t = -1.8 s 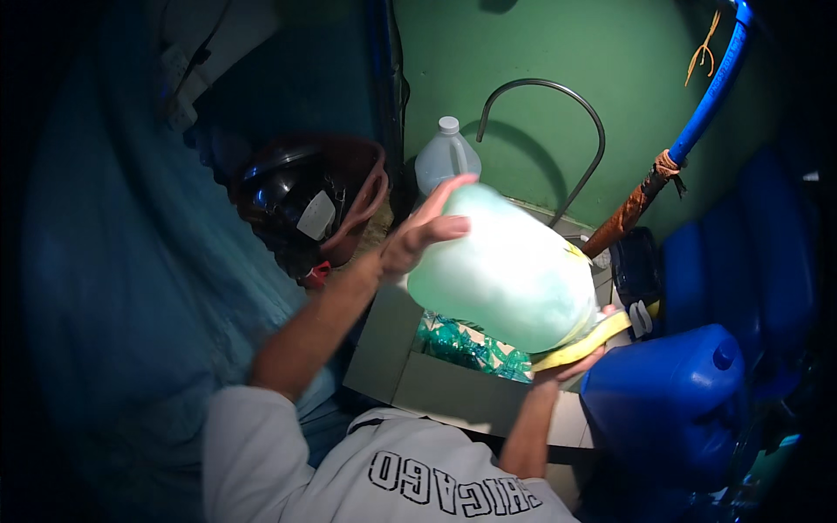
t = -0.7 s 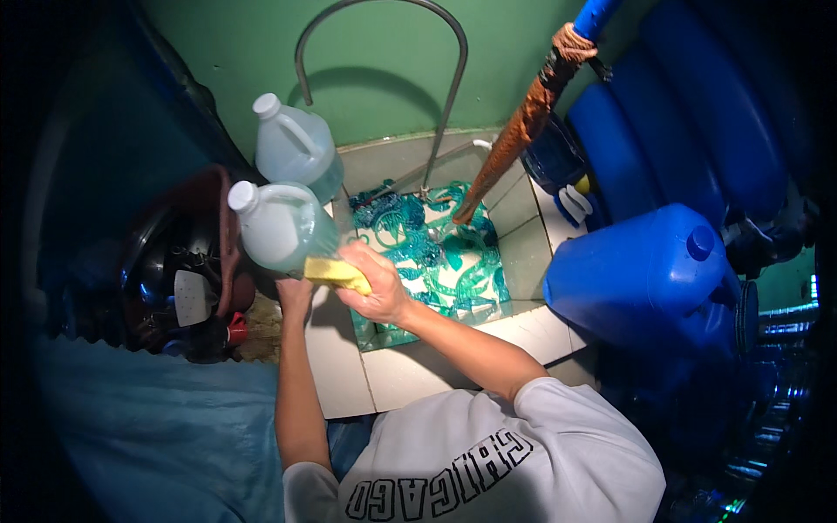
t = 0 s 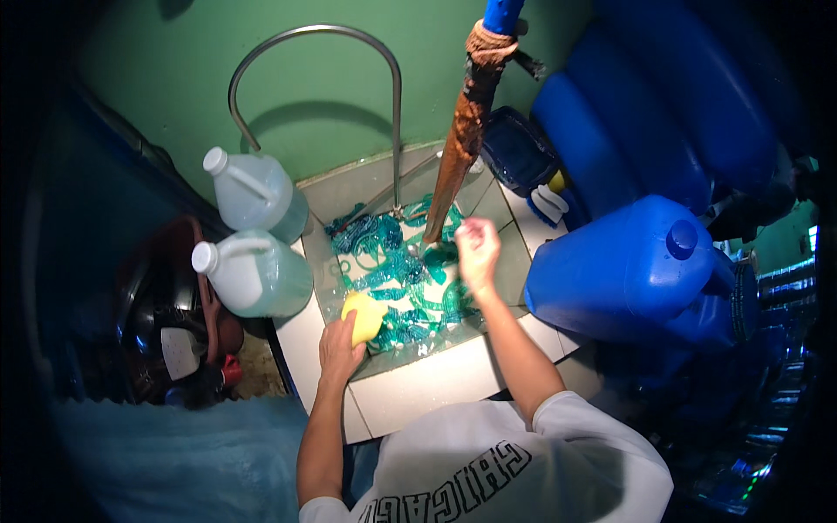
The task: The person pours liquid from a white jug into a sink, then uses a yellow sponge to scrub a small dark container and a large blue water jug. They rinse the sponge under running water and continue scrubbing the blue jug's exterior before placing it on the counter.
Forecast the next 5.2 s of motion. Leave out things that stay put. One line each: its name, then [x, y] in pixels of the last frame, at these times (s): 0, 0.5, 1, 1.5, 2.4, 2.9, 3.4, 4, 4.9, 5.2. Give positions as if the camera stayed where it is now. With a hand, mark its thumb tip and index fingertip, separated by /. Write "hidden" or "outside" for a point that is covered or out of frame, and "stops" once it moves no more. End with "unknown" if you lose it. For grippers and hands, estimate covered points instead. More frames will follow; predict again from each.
blue rectangular water jug with round lid: [625, 276] [625, 276] [625, 276] [625, 276] [625, 276] [647, 276] [653, 278] [683, 243] stops
black-handled knife: hidden [516, 177] [510, 185] [504, 195] [531, 216] [542, 226] [555, 237] [681, 319] [533, 158] hidden
left hand: [359, 344]/[353, 312] [366, 343]/[352, 309] [367, 339]/[351, 308] [365, 341]/[351, 311] [363, 340]/[349, 309] [364, 339]/[349, 307] [358, 337]/[344, 305] [350, 334]/[335, 303] [357, 339]/[341, 311] [359, 341]/[342, 312]
right hand: [451, 234]/[459, 221] [508, 174]/[515, 171] [495, 164]/[503, 162] [486, 197]/[501, 186] [519, 252]/[540, 230] [533, 234]/[536, 228] [526, 237]/[528, 233] [680, 313]/[685, 312] [550, 180]/[547, 166] [523, 151]/[522, 152]

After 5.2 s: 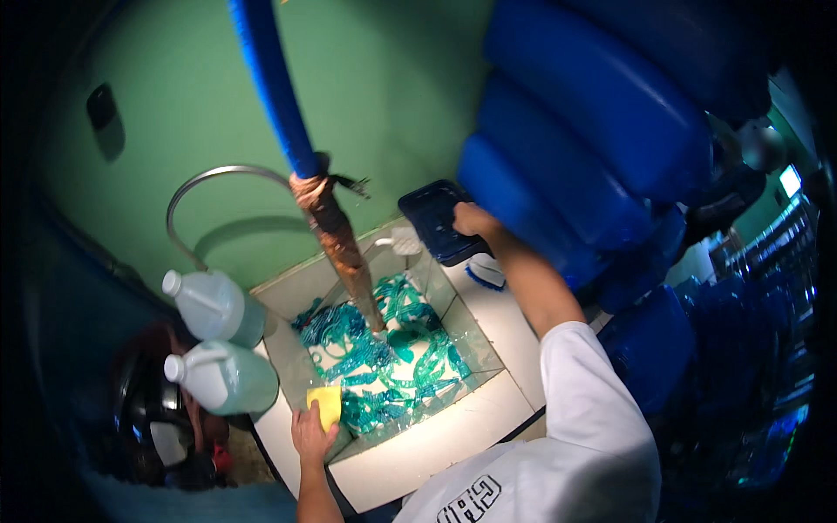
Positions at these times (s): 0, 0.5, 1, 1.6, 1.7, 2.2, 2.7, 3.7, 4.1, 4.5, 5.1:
right hand: [457, 222]/[458, 222] [443, 219]/[444, 212] [454, 218]/[455, 214] [460, 216]/[461, 218] [462, 222]/[465, 224] [472, 224]/[471, 222] [459, 214]/[460, 213] [469, 215]/[468, 213] [473, 213]/[470, 209] [475, 209]/[471, 205] [460, 202]/[458, 199]

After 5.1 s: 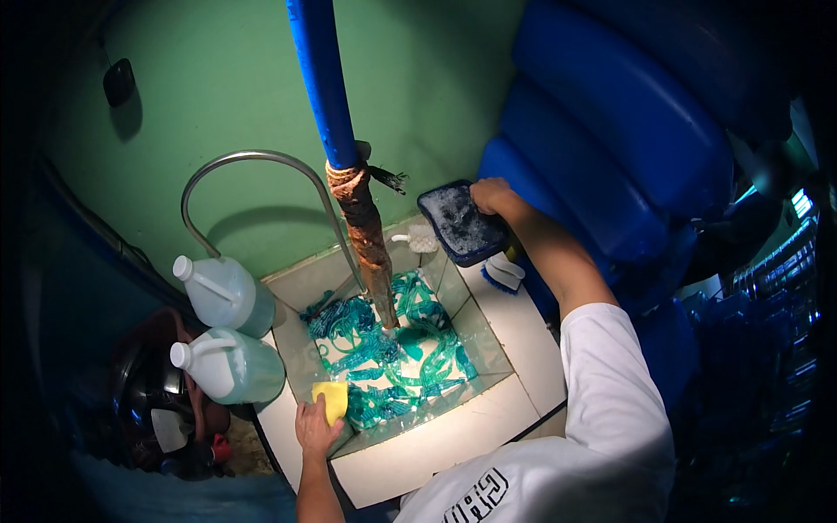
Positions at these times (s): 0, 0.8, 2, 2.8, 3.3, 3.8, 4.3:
yellow sponge: [331, 399] [331, 399] [423, 194] [466, 210] stops
black-handled knife: [474, 209] [480, 220] [543, 367] [550, 369] stops
left hand: [340, 422]/[321, 396] [341, 420]/[321, 394] [411, 205]/[411, 175] [502, 354]/[498, 322] [521, 347]/[515, 308] [599, 301]/[604, 245] [614, 295]/[613, 235]
right hand: [479, 203]/[477, 200] [492, 211]/[488, 207] [535, 380]/[539, 374] [639, 263]/[657, 248] [642, 278]/[667, 262] [647, 290]/[670, 273] [635, 303]/[655, 287]

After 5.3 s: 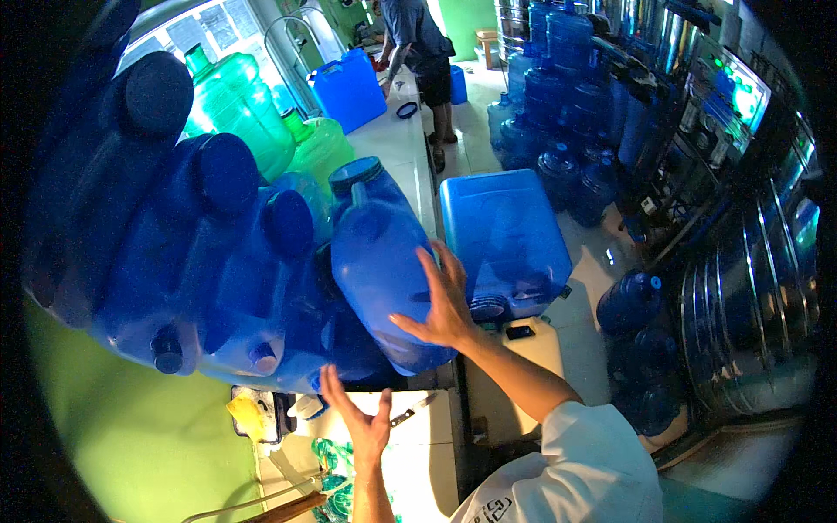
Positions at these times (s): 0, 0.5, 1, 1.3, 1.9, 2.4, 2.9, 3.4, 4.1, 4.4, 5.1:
blue rectangular water jug with round lid: [391, 271] [391, 279] [393, 282] [415, 488] outside [349, 512] [362, 514] stops
black-handled knife: [409, 413] [409, 413] [409, 413] [409, 413] [409, 413] [409, 413] [409, 413] [370, 420] [381, 409] stops
left hand: [384, 393]/[328, 369] [419, 399]/[380, 371] [379, 419]/[346, 396] [350, 480]/[344, 458] outside outside [358, 517]/[343, 515] [351, 516]/[345, 518] outside outside outside
right hand: [400, 318]/[418, 261] [385, 306]/[388, 226] [357, 378]/[342, 271] outside outside outside [392, 463]/[377, 456] [379, 417]/[370, 417] [360, 506]/[323, 480] stops

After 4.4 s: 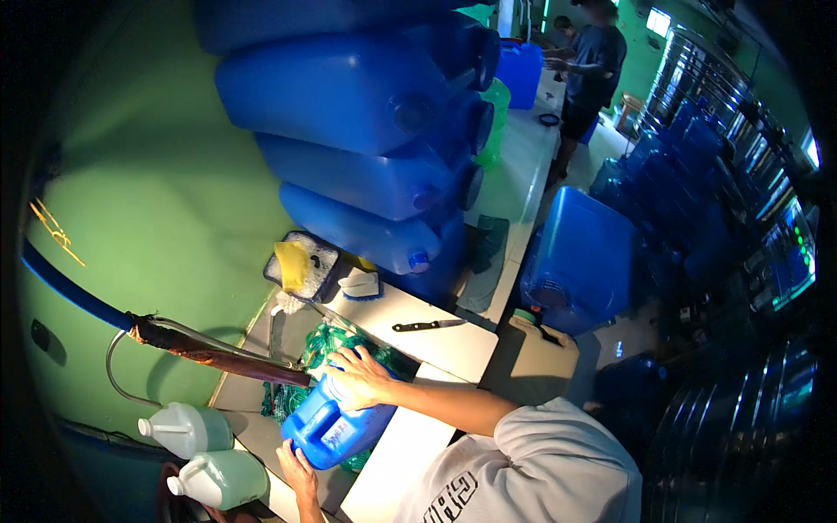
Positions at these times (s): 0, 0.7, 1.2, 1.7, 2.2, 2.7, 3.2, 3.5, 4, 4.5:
black-handled knife: [428, 326] [428, 326] [428, 326] [428, 326] [428, 326] [428, 326] [408, 317] [414, 312] stops
left hand: [298, 450]/[289, 441] [292, 445]/[287, 442] [291, 443]/[289, 444] [302, 439]/[291, 430] [336, 412]/[317, 425] [339, 416]/[322, 433] [337, 418]/[319, 429] [335, 415]/[317, 426] [342, 416]/[324, 425] [341, 414]/[324, 424]
right hand: [347, 406]/[326, 366] [342, 403]/[326, 364] [340, 403]/[328, 365] [336, 399]/[327, 365] [338, 393]/[331, 368] [351, 379]/[339, 357] [406, 326]/[399, 319] [381, 354]/[376, 341] [377, 377]/[373, 355] [379, 398]/[371, 380]

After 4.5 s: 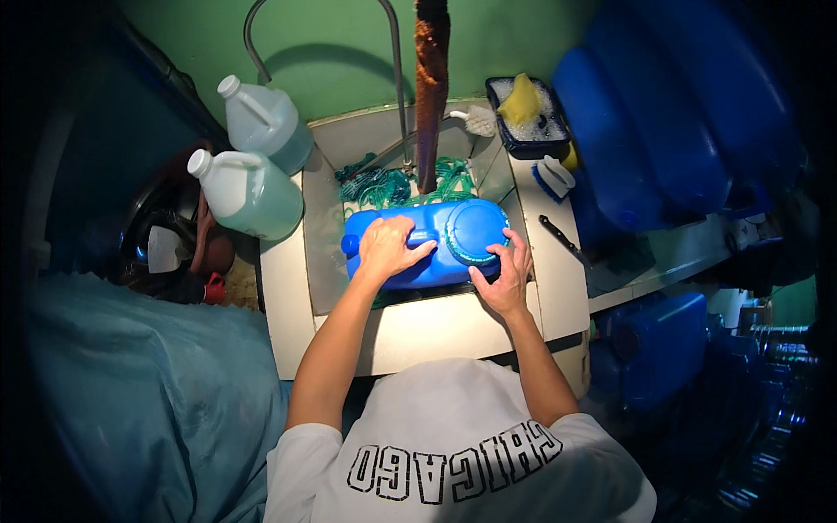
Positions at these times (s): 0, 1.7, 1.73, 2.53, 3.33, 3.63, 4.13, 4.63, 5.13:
blue rectangular water jug with round lid: [426, 245] [425, 243] [424, 244] [421, 245] [435, 248] [438, 248] [448, 258] [434, 252] [431, 256]
left hand: [432, 246]/[406, 238] [467, 267]/[472, 245] [468, 267]/[473, 247] [461, 273]/[464, 261] [452, 261]/[457, 250] [446, 259]/[450, 250] [446, 266]/[449, 258] [429, 261]/[437, 253] [433, 234]/[435, 235]
right hand: [476, 269]/[492, 250] [481, 268]/[492, 252] [482, 268]/[493, 252] [470, 278]/[479, 255] [456, 262]/[463, 250] [447, 264]/[458, 251] [439, 252]/[460, 259] [419, 257]/[445, 252] [432, 220]/[446, 228]

